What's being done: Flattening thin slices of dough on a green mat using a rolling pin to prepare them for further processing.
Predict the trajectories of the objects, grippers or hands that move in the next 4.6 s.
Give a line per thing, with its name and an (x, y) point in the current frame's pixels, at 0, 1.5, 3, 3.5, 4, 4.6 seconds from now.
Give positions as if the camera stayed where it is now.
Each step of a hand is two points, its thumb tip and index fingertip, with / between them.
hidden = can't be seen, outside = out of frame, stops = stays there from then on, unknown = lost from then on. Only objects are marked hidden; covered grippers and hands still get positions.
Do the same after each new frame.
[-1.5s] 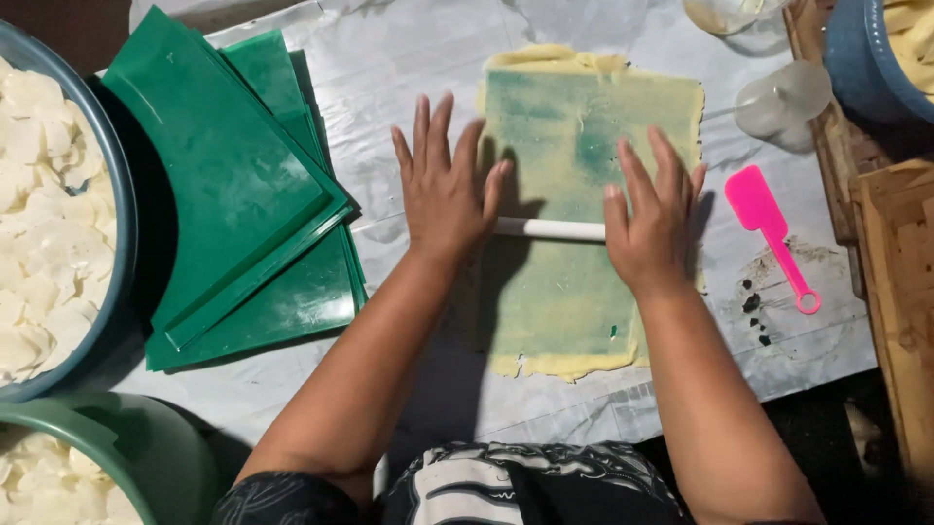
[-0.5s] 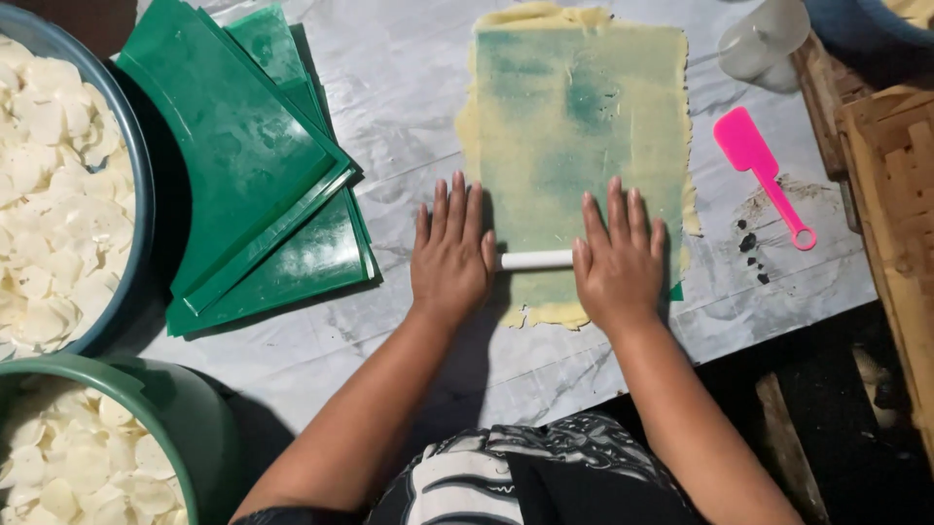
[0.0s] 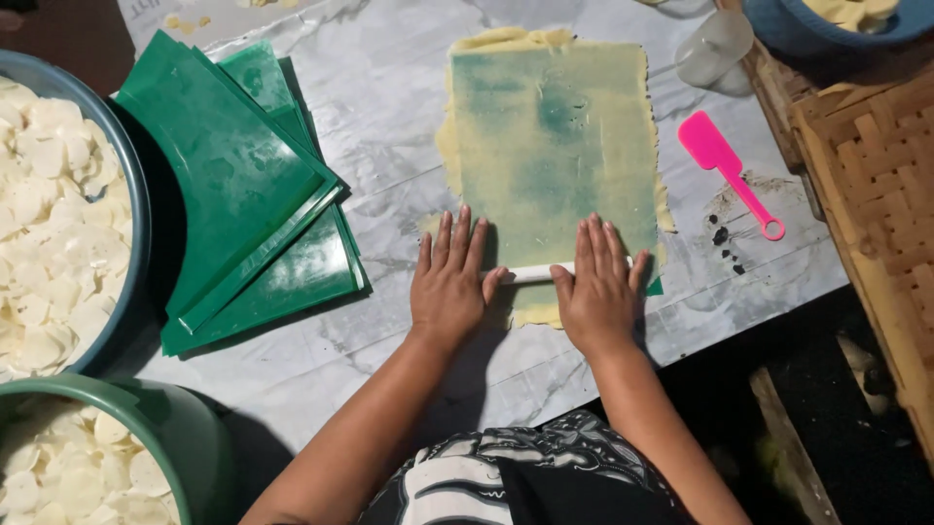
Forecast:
white rolling pin: (528, 273) (518, 255) (629, 222) (628, 195) (625, 217) (627, 234)
left hand: (505, 271)/(483, 221) (489, 271)/(482, 257) (581, 233)/(598, 204) (591, 165)/(566, 117) (589, 157)/(553, 116) (587, 203)/(566, 155)
right hand: (552, 266)/(582, 225) (648, 218)/(655, 204) (675, 228)/(671, 200) (657, 157)/(680, 110) (661, 155)/(684, 112) (664, 207)/(685, 161)

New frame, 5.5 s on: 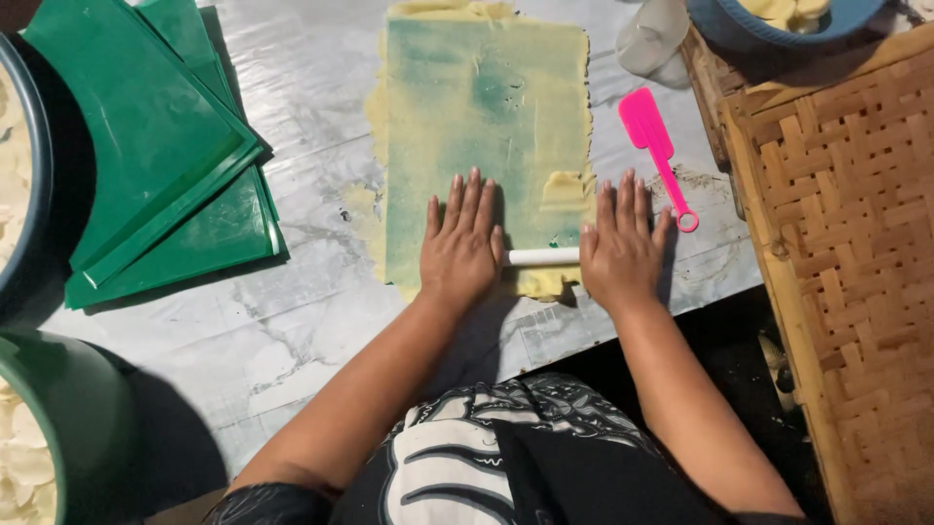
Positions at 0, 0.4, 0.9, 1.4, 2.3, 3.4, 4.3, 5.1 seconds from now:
white rolling pin: (543, 257) (543, 262) (546, 251) (544, 234) (543, 216) (528, 280) (513, 265) (475, 250)
left hand: (499, 231)/(490, 182) (511, 241)/(494, 195) (506, 209)/(490, 157) (500, 181)/(481, 129) (504, 192)/(491, 151) (475, 271)/(481, 260) (485, 279)/(477, 222) (427, 211)/(407, 162)
right hand: (588, 230)/(606, 184) (595, 222)/(607, 246) (595, 199)/(617, 156) (585, 172)/(611, 124) (577, 185)/(605, 138) (583, 298)/(573, 278) (538, 256)/(552, 207) (519, 210)/(524, 163)

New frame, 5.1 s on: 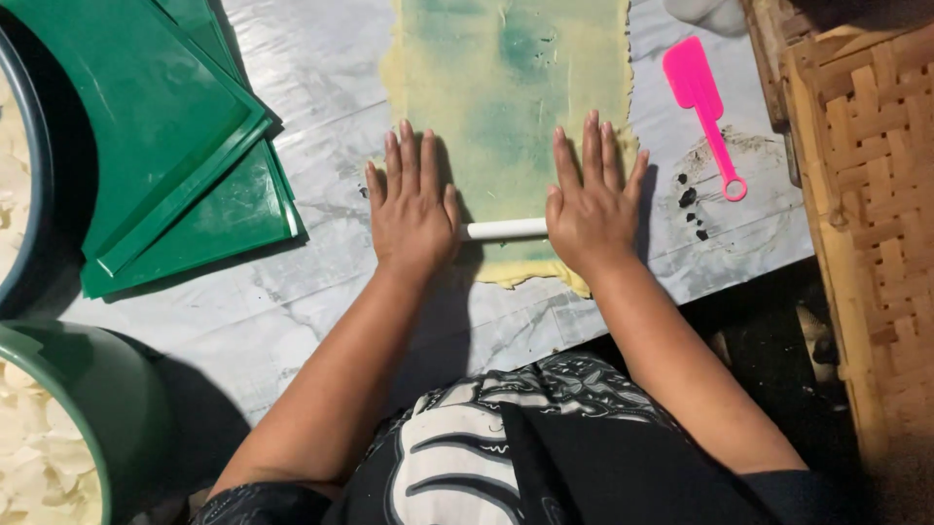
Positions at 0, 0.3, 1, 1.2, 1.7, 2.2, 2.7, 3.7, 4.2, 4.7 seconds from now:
white rolling pin: (505, 229) (507, 259) (586, 236) (585, 188) (596, 149) (578, 150) (559, 111) (531, 83) (521, 89) (497, 34)
left hand: (453, 188)/(429, 135) (465, 259)/(449, 210) (549, 217)/(542, 172) (547, 132)/(532, 78) (576, 110)/(547, 52) (532, 164)/(544, 142) (518, 94)/(488, 47) (480, 93)/(447, 52) (471, 101)/(443, 52) outside
right hand: (552, 185)/(559, 131) (546, 250)/(552, 203) (620, 224)/(649, 179) (633, 144)/(658, 91) (623, 108)/(653, 50) (641, 150)/(626, 123) (580, 64)/(584, 6) (582, 37)/outside (553, 73)/(578, 1) outside

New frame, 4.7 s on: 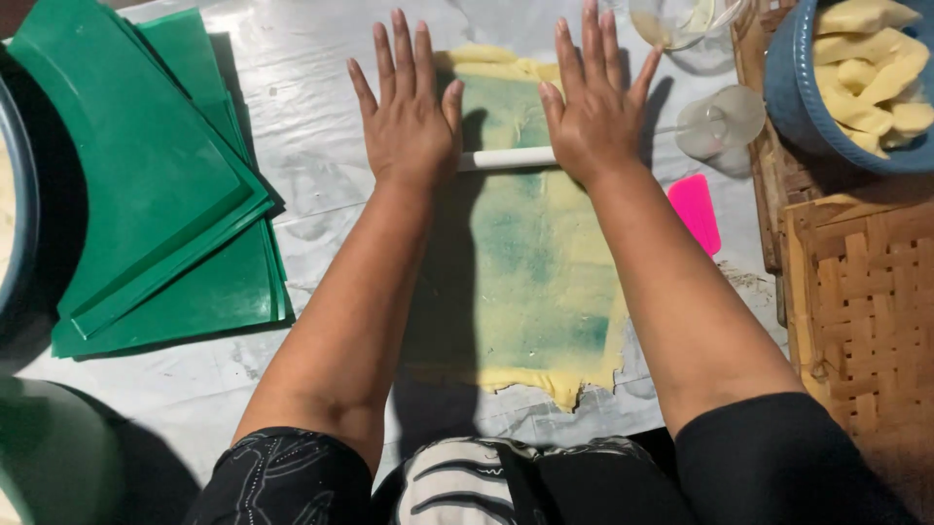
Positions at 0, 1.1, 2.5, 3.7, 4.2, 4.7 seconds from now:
white rolling pin: (508, 157) (503, 159) (518, 83) (512, 284) (505, 324) (499, 349)
left hand: (463, 82)/(421, 26) (480, 126)/(448, 65) (483, 22)/outside (483, 221)/(466, 174) (455, 310)/(452, 251) (453, 302)/(447, 237)
right hand: (538, 84)/(559, 23) (524, 134)/(551, 82) (518, 66)/(570, 5) (582, 235)/(608, 188) (550, 319)/(574, 274) (558, 312)/(578, 259)

